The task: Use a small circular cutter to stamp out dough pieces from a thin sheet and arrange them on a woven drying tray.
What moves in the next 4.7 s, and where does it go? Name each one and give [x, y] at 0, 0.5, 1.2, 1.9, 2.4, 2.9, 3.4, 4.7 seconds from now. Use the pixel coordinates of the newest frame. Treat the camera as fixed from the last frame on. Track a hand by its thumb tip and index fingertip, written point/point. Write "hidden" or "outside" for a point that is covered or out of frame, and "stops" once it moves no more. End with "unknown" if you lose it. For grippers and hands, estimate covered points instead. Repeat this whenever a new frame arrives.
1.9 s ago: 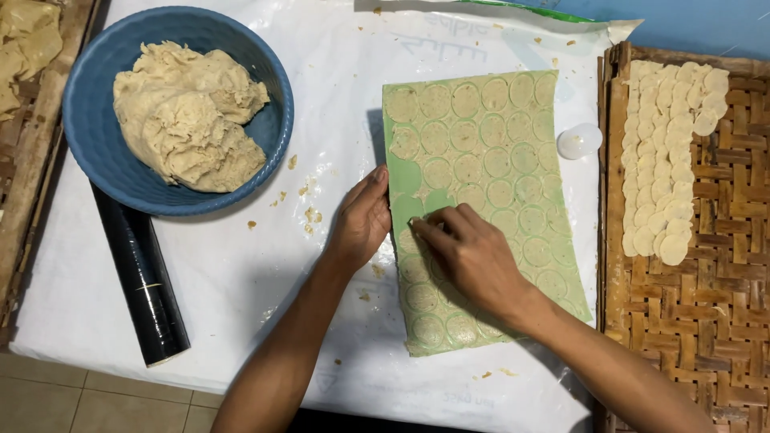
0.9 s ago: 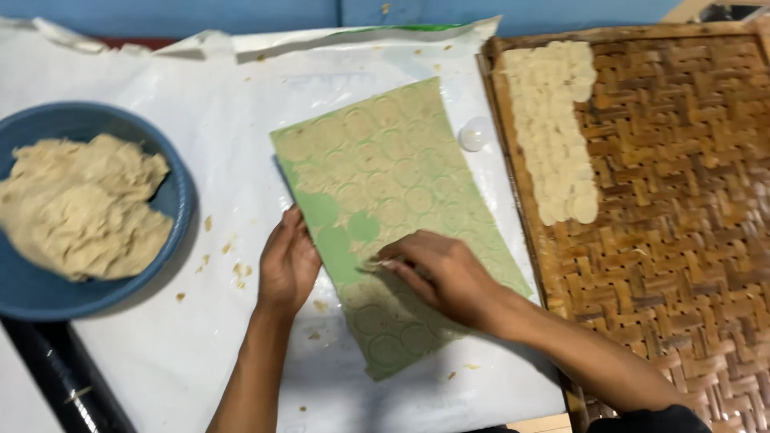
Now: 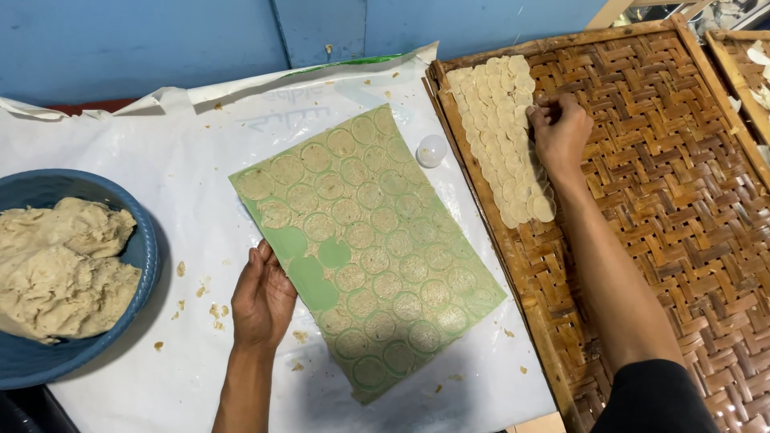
green sheet with stamped dough: [368, 250] [366, 242] [368, 226] [364, 227] [364, 232] [367, 231] [370, 231] [353, 223]
round dough piece: [350, 278] [350, 278] [350, 278] [328, 267] [494, 189] [548, 127] [540, 128] [539, 128]
left hand: [254, 253]/[284, 221] [262, 251]/[284, 219] [270, 210]/[283, 191] [266, 210]/[285, 199] [272, 215]/[287, 200] [276, 213]/[291, 198] [278, 213]/[293, 197] [261, 206]/[272, 192]
right hand: [532, 111]/[540, 106] [546, 113]/[551, 91] [349, 258]/[339, 246] [344, 265]/[344, 265] [497, 190]/[497, 180] [548, 121]/[555, 116] [548, 119]/[553, 114] [554, 119]/[560, 105]

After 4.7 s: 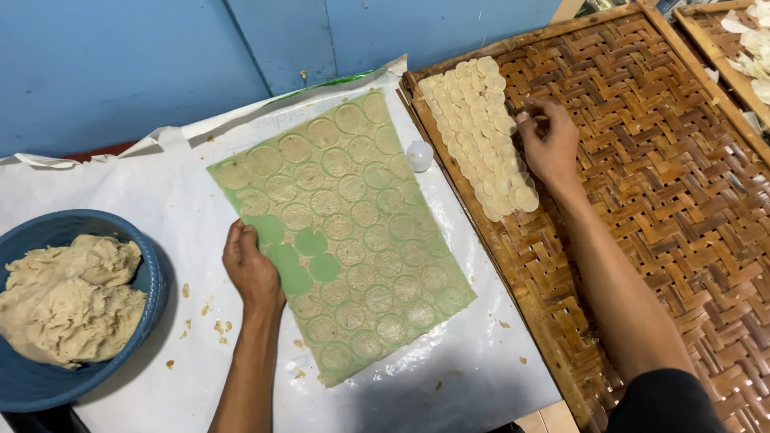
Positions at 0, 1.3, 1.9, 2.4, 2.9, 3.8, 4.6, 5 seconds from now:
green sheet with stamped dough: [342, 236] [382, 208] [385, 211] [384, 223] [385, 224] [384, 216] stops
round dough piece: [308, 306] [334, 278] [362, 269] [524, 164] [528, 140] [521, 135] stops
round dough piece: [336, 292] [336, 292] [336, 292] [336, 292] [336, 292] [336, 292] [336, 292] [357, 265]
left hand: [252, 228]/[262, 214] [287, 197]/[302, 191] [295, 197]/[307, 185] [297, 199]/[309, 189] [297, 200]/[309, 191] [298, 198]/[311, 189] stops
right hand: [525, 114]/[528, 100] [334, 277]/[336, 273] [374, 263]/[372, 258] [523, 164]/[525, 155] [532, 135]/[535, 129] [530, 137]/[535, 116] [369, 274]/[363, 265] [366, 275]/[371, 272]

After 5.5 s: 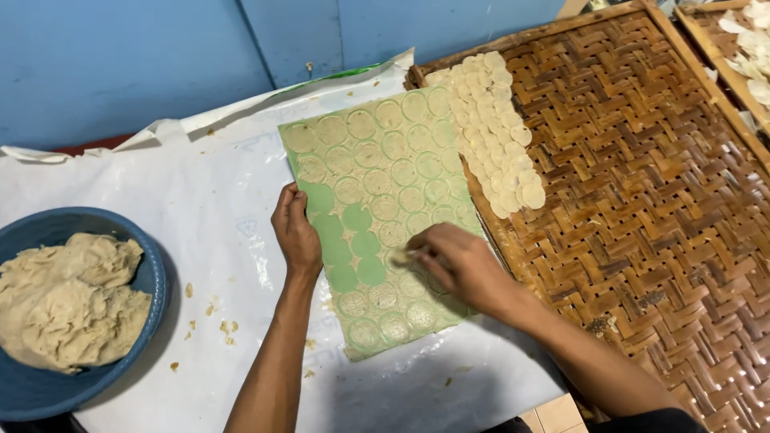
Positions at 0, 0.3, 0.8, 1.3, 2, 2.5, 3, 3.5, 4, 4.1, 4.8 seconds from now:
green sheet with stamped dough: [385, 220] [390, 219] [391, 219] [389, 214] [382, 200] [383, 201] [380, 203] [383, 206] [385, 206] [384, 204] [384, 200]
round dough piece: [401, 257] [503, 204] [530, 145] [525, 148] [525, 148] [525, 148] [525, 148] [525, 148] hidden hidden hidden
round dough piece: [353, 303] [353, 303] [353, 303] [353, 303] [353, 303] [351, 300] [436, 248] [536, 165] stops
right hand: [419, 253]/[417, 249] [504, 200]/[502, 192] [534, 144]/[537, 138] [532, 148]/[539, 131] [365, 296]/[348, 280] [354, 299]/[357, 294] [450, 251]/[447, 240] [541, 166]/[547, 161] [544, 161]/[547, 156] [543, 161]/[546, 153] [391, 291]/[381, 280]

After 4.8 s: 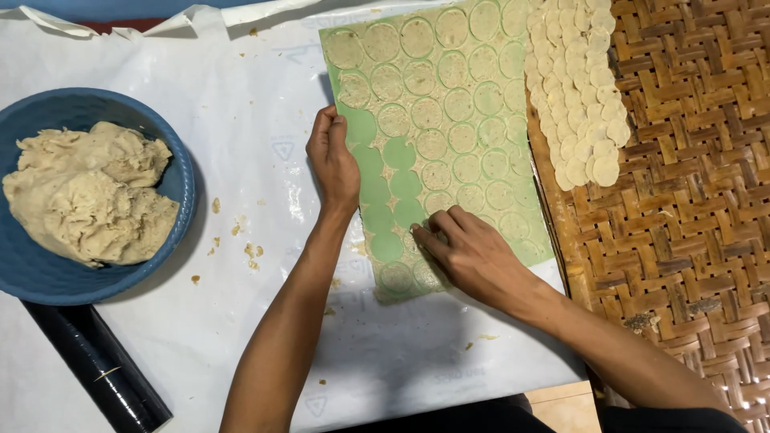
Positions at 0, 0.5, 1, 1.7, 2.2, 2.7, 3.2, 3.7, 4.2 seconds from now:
round dough piece: [416, 242] [415, 239] [465, 223] [630, 149] stops
round dough piece: [396, 278] [396, 278] [396, 278] [396, 278] [396, 278] [396, 278] [397, 272] [405, 282] [621, 175]
right hand: [426, 247]/[417, 233] [422, 241]/[422, 236] [482, 226]/[479, 218] [640, 144]/[648, 137] [636, 146]/[656, 128] [418, 277]/[401, 258] [399, 276]/[404, 271] [420, 281]/[416, 277] [622, 173]/[627, 169]

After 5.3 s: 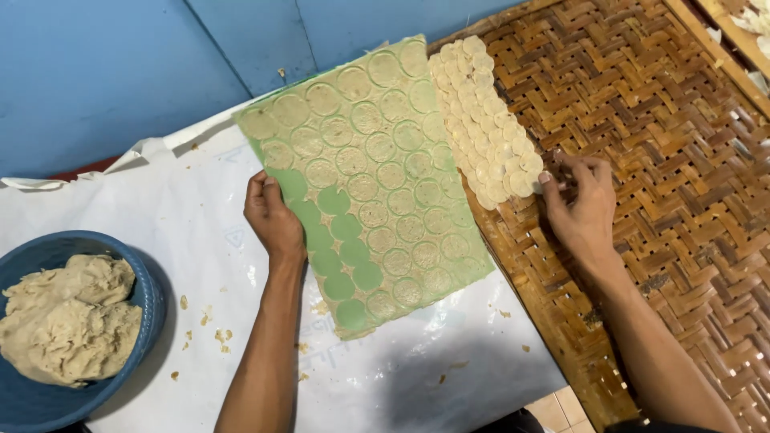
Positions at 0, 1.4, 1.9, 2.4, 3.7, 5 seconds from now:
green sheet with stamped dough: [363, 186] [382, 179] stops
round dough piece: [381, 239] [381, 239] [381, 239] [381, 223] [495, 23] [485, 24]
left hand: [271, 182]/[279, 173] [282, 149]/[288, 145] [279, 147]/[286, 145] [278, 148]/[285, 146] [281, 140]/[291, 139] [277, 141]/[285, 139]
right hand: [541, 178]/[557, 160] [390, 213]/[395, 212] [389, 216]/[393, 212] [391, 227]/[390, 213] [505, 18]/[509, 14] [378, 164]/[377, 159]

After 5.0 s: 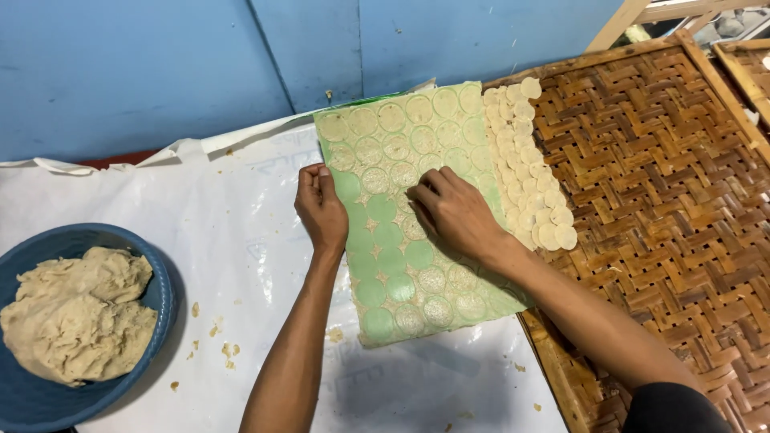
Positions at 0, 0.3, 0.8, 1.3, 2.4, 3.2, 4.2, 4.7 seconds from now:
round dough piece: [410, 201] [410, 196] [425, 201] [527, 117] [532, 99] stops
round dough piece: [414, 227] [414, 227] [414, 227] [414, 227] [414, 227] [415, 225] [533, 128] [538, 113]
right hand: [416, 202]/[415, 197] [412, 200]/[412, 192] [437, 192]/[435, 184] [537, 112]/[538, 109] [473, 174]/[467, 159] [419, 231]/[422, 223] [533, 130]/[531, 123] [546, 107]/[547, 103]

